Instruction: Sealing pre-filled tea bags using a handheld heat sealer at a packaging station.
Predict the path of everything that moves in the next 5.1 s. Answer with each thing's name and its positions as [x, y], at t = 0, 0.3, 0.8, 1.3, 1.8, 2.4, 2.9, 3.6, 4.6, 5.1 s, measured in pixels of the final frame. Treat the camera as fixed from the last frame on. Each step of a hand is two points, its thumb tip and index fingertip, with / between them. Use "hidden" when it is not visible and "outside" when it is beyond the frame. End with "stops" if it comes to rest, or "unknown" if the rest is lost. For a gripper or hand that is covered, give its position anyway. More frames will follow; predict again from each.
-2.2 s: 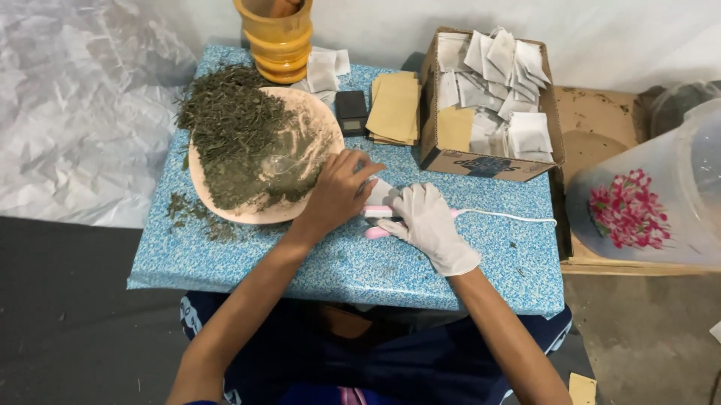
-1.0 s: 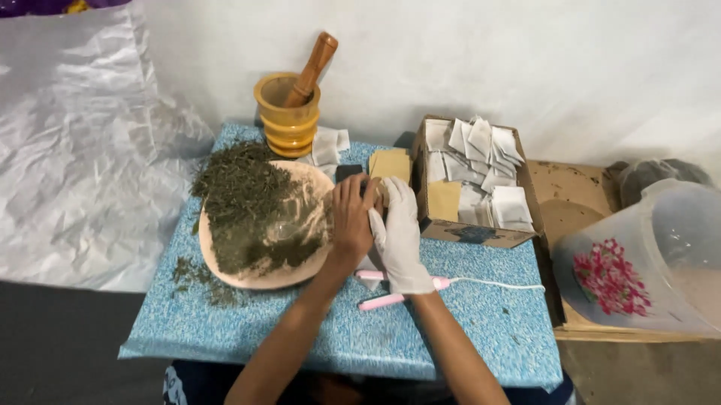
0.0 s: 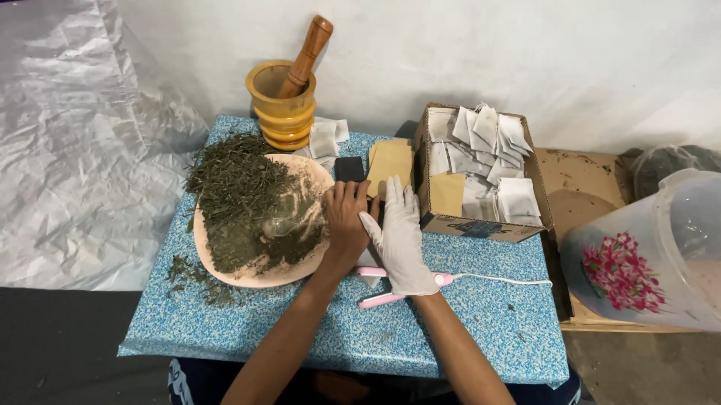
tan paper envelope: [390, 168] [388, 168] [378, 180] [354, 204] [358, 219] [364, 222] [370, 225] [373, 232] [377, 238] [377, 238]
left hand: [386, 185]/[363, 178] [386, 189]/[374, 186] [361, 184]/[360, 180] [321, 185]/[320, 173] [318, 203]/[323, 191] [339, 207]/[341, 197] [374, 237]/[359, 208] [399, 262]/[384, 209] [406, 271]/[389, 209] [403, 272]/[386, 209]
right hand: [358, 215]/[390, 178] [362, 217]/[390, 176] [369, 213]/[392, 174] [402, 216]/[402, 181] [397, 235]/[396, 207] [398, 236]/[403, 207] [402, 226]/[411, 205] [406, 229]/[401, 214] [403, 230]/[403, 250] [401, 230]/[408, 256]

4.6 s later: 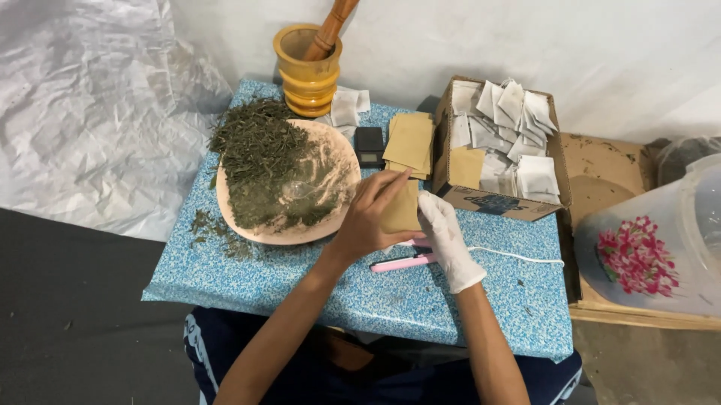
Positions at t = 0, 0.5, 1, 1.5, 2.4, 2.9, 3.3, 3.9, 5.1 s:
left hand: [421, 236]/[409, 172] [419, 236]/[406, 172] [419, 234]/[407, 172] [417, 230]/[408, 173] [419, 230]/[413, 177] [417, 231]/[412, 178] [419, 232]/[412, 177] [417, 232]/[412, 178] [406, 220]/[403, 170]

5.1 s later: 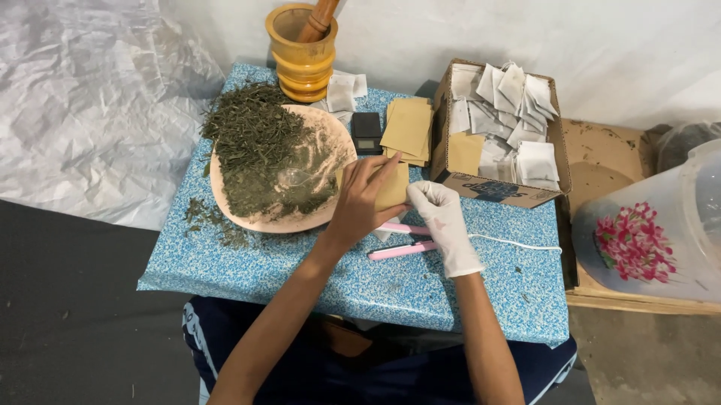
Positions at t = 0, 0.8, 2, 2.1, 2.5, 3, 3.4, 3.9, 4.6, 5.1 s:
tan paper envelope: [383, 185] [381, 175] [391, 173] [391, 174] [393, 175] [393, 174] [378, 169] [382, 168] [399, 176] [387, 190]
left hand: [404, 207]/[401, 155] [408, 199]/[387, 197] [391, 180]/[387, 196] [390, 182]/[384, 196] [384, 192]/[377, 200] [385, 193]/[380, 199] [387, 190]/[381, 197] [393, 198]/[388, 206] [411, 210]/[423, 163] [400, 202]/[401, 162]
right hand: [409, 191]/[405, 200] [394, 194]/[397, 199] [398, 192]/[399, 203] [396, 193]/[400, 204] [399, 192]/[401, 208] [409, 183]/[409, 194] [400, 191]/[402, 170] [400, 192]/[409, 170] [410, 185]/[418, 160] [396, 193]/[407, 169]

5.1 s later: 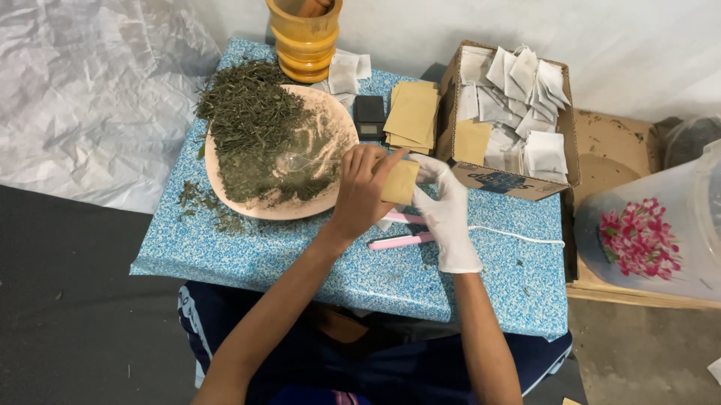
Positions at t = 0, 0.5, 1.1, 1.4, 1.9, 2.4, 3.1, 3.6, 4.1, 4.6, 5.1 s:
left hand: [403, 192]/[407, 151] [395, 180]/[394, 137] [401, 181]/[397, 141] [407, 191]/[411, 153] [400, 188]/[399, 161] [410, 196]/[401, 149] [411, 190]/[399, 150] [406, 181]/[391, 144] [410, 184]/[395, 147] stops
right hand: [400, 182]/[413, 158] [398, 179]/[410, 176] [406, 184]/[395, 184] [385, 196]/[378, 203] [394, 190]/[386, 187] [405, 183]/[399, 190] [445, 167]/[434, 163] [396, 198]/[413, 199] [397, 200]/[409, 190] [395, 198]/[407, 189] [394, 190]/[405, 181]

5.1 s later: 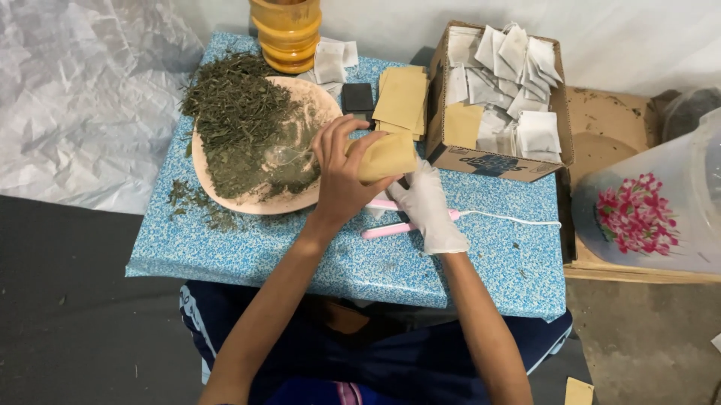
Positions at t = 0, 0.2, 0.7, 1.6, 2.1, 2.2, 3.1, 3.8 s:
white tea bag: [384, 199] [404, 182] [427, 152] [455, 122] [458, 123] [443, 127] [429, 140] [424, 144]
left hand: [402, 172]/[384, 134] [401, 172]/[382, 134] [401, 172]/[381, 131] [398, 170]/[381, 123] [401, 168]/[375, 119] [400, 167]/[374, 119] [398, 172]/[379, 121] [400, 174]/[381, 123]
right hand: [386, 179]/[397, 169] [401, 169]/[406, 164] [436, 151]/[436, 144] [434, 158]/[474, 118] [428, 172]/[481, 122] [435, 166]/[468, 125] [451, 152]/[457, 137] [442, 152]/[444, 139]

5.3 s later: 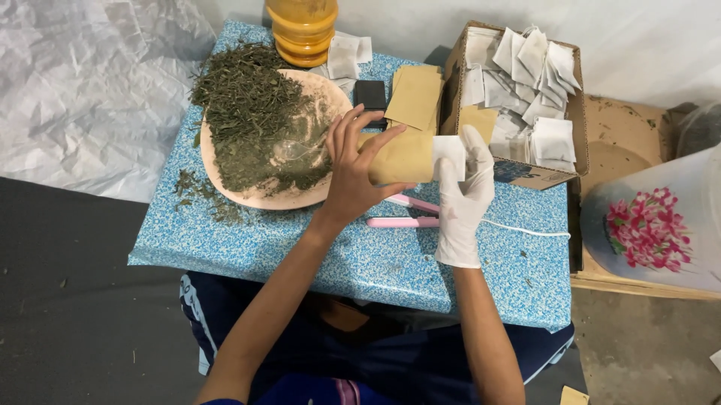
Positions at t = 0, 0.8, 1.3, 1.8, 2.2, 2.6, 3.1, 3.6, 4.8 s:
left hand: [418, 184]/[404, 128] [415, 182]/[403, 129] [413, 178]/[399, 125] [413, 181]/[402, 128] [413, 180]/[403, 128] [412, 180]/[405, 129] [407, 178]/[406, 132] [409, 176]/[407, 131] [403, 168]/[393, 130]
right hand: [442, 160]/[475, 132] [436, 161]/[438, 141] [437, 153]/[434, 161] [438, 153]/[427, 158] [437, 157]/[431, 165] [439, 162]/[426, 178] [436, 171]/[426, 186] [423, 177]/[404, 150] [394, 172]/[401, 167]

